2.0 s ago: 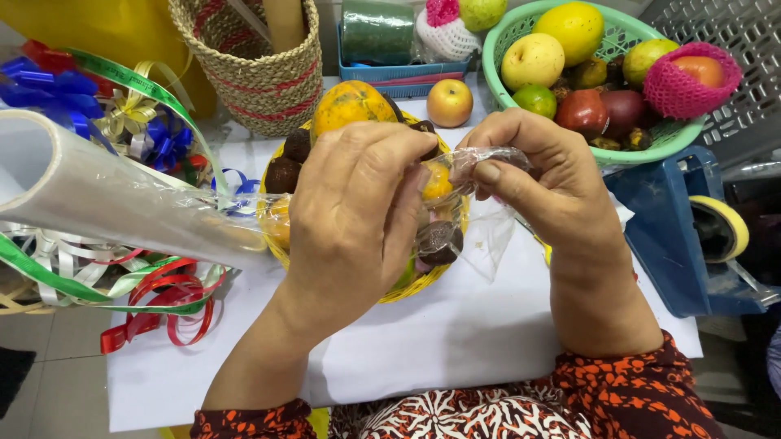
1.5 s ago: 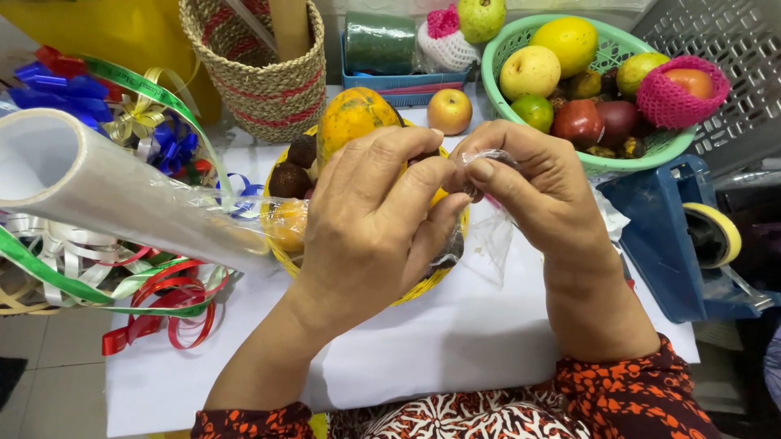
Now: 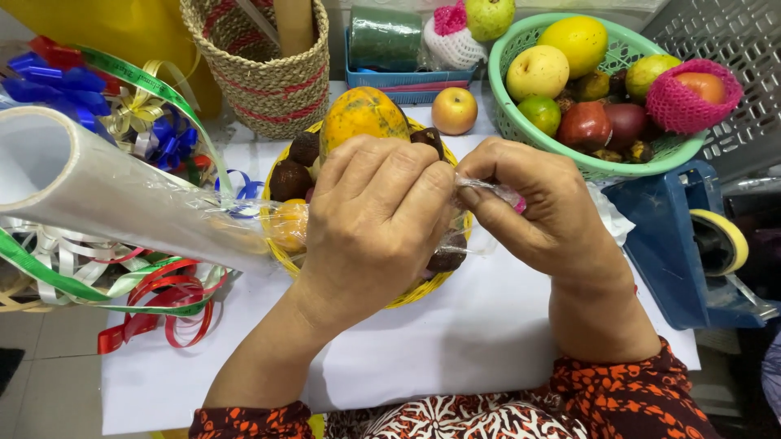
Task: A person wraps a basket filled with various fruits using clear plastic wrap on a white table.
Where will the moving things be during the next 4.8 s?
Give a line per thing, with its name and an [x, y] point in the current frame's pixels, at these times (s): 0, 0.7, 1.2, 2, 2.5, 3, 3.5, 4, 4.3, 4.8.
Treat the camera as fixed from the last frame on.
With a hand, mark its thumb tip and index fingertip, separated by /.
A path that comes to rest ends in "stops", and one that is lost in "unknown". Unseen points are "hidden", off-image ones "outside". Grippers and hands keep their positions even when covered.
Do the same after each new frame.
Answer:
clear plastic wrap sheet: [466, 201] [465, 202] [459, 208] [470, 203] [452, 217] [437, 201] [443, 207] [429, 217] stops
left hand: [459, 182]/[445, 170] [465, 201]/[441, 175] [446, 176]/[436, 182] [455, 191]/[434, 178] [449, 177]/[429, 189] [462, 230]/[415, 175] [433, 177]/[424, 181] [428, 174]/[402, 184] [420, 173]/[400, 188] [414, 168]/[391, 180]
right hand: [462, 185]/[461, 194] [478, 187]/[469, 201] [468, 200]/[471, 209] [464, 206]/[466, 199] [466, 213]/[474, 198] [453, 198]/[458, 198] [452, 201]/[454, 200] [447, 249]/[440, 181] [434, 210]/[452, 212] [439, 199]/[443, 195]

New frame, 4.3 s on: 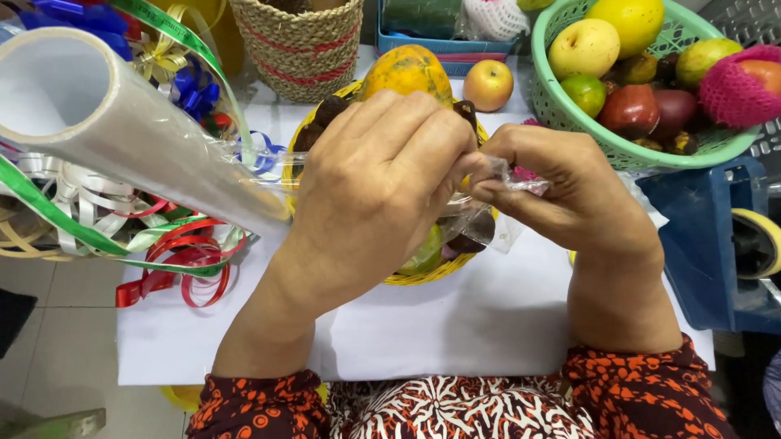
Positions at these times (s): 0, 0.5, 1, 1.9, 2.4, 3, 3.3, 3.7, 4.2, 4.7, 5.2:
clear plastic wrap sheet: [470, 189] [472, 186] [465, 151] [470, 150] [470, 165] [459, 181] [471, 171] [448, 158] [459, 149] [470, 133] [478, 130]
left hand: [476, 142]/[450, 157] [468, 137]/[441, 148] [456, 116]/[444, 110] [439, 118]/[416, 132] [464, 128]/[417, 148] [453, 131]/[422, 154] [482, 147]/[448, 132] [459, 179]/[414, 135] [430, 114]/[407, 128] [407, 113]/[388, 125] [409, 129]/[390, 140]
right hand: [473, 187]/[491, 190] [481, 175]/[485, 171] [446, 179]/[463, 153] [527, 123]/[477, 141] [509, 245]/[463, 111] [463, 188]/[497, 181] [454, 229]/[447, 162] [473, 154]/[452, 166] [499, 171]/[521, 130] [597, 89]/[612, 72] [634, 77]/[641, 59]

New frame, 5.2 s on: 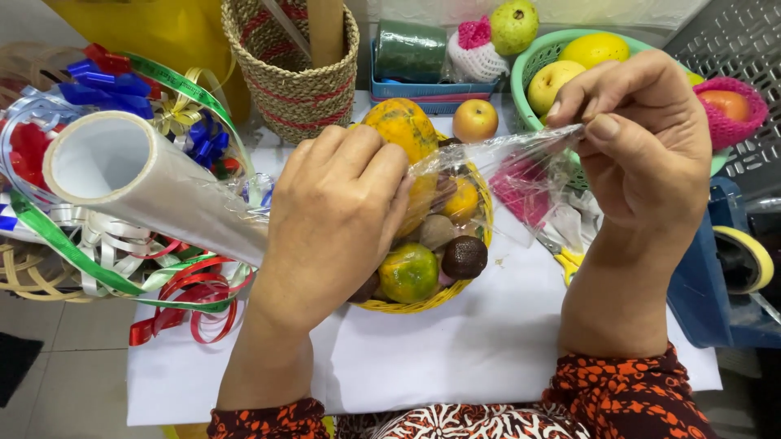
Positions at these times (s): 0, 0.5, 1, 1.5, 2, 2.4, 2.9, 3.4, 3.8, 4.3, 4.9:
clear plastic wrap sheet: [464, 171] [456, 158] [449, 164] [458, 184] [459, 174] [442, 197] [434, 213] [423, 216] [441, 214] [421, 210] [399, 222]
left hand: [402, 172]/[386, 183] [403, 151]/[390, 164] [407, 157]/[389, 169] [436, 202]/[396, 215] [420, 182]/[390, 192] [423, 189]/[395, 196] [423, 184]/[387, 202] [426, 172]/[390, 190] [434, 182]/[404, 186] [409, 192]/[385, 184] [358, 158]/[362, 188]
right hand: [595, 121]/[600, 106] [543, 145]/[561, 102] [426, 234]/[450, 209] [421, 211]/[456, 235] [470, 231]/[597, 150] [430, 219]/[452, 169] [411, 221]/[420, 207] [413, 219]/[433, 214] [420, 253]/[416, 183] [424, 202]/[423, 196] [395, 226]/[408, 212]

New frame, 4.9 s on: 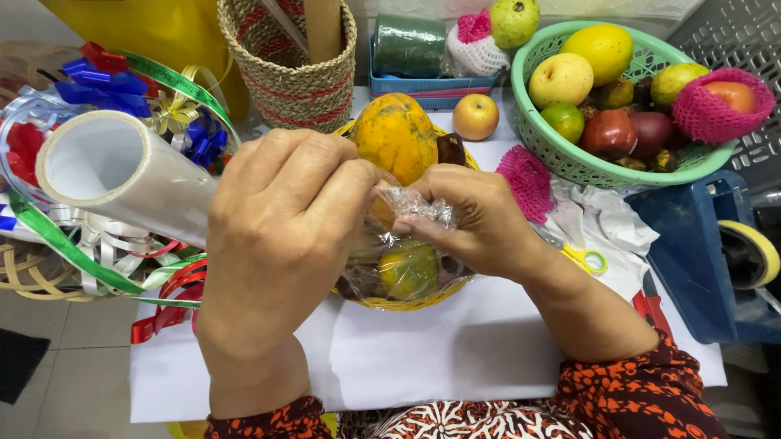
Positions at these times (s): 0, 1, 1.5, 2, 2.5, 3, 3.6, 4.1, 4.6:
clear plastic wrap sheet: [397, 219] [393, 211] [389, 217] [390, 222] [379, 212] [380, 218] [395, 217] [370, 219] [335, 202]
left hand: [352, 156]/[357, 186] [365, 177]/[342, 196] [319, 158]/[327, 191] [363, 200]/[334, 175] [300, 177]/[309, 197] [311, 162]/[319, 168] [340, 173]/[336, 170] [344, 200]/[328, 174] [371, 258]/[335, 273]
right hand: [393, 224]/[406, 210] [405, 219]/[409, 198] [405, 217]/[405, 206] [405, 215]/[411, 206] [408, 213]/[413, 200] [406, 220]/[410, 210] [422, 280]/[427, 174] [382, 193]/[382, 176] [384, 154]/[371, 134]

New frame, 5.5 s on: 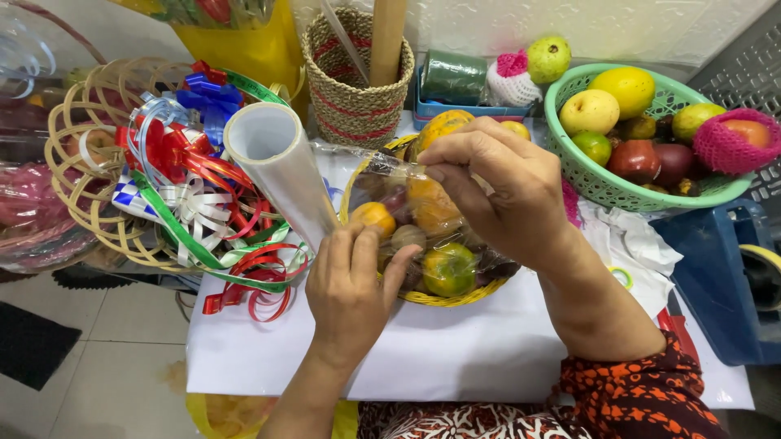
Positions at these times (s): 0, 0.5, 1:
left hand: [416, 246]/[378, 231] [422, 222]/[393, 217] [387, 265]/[393, 248]

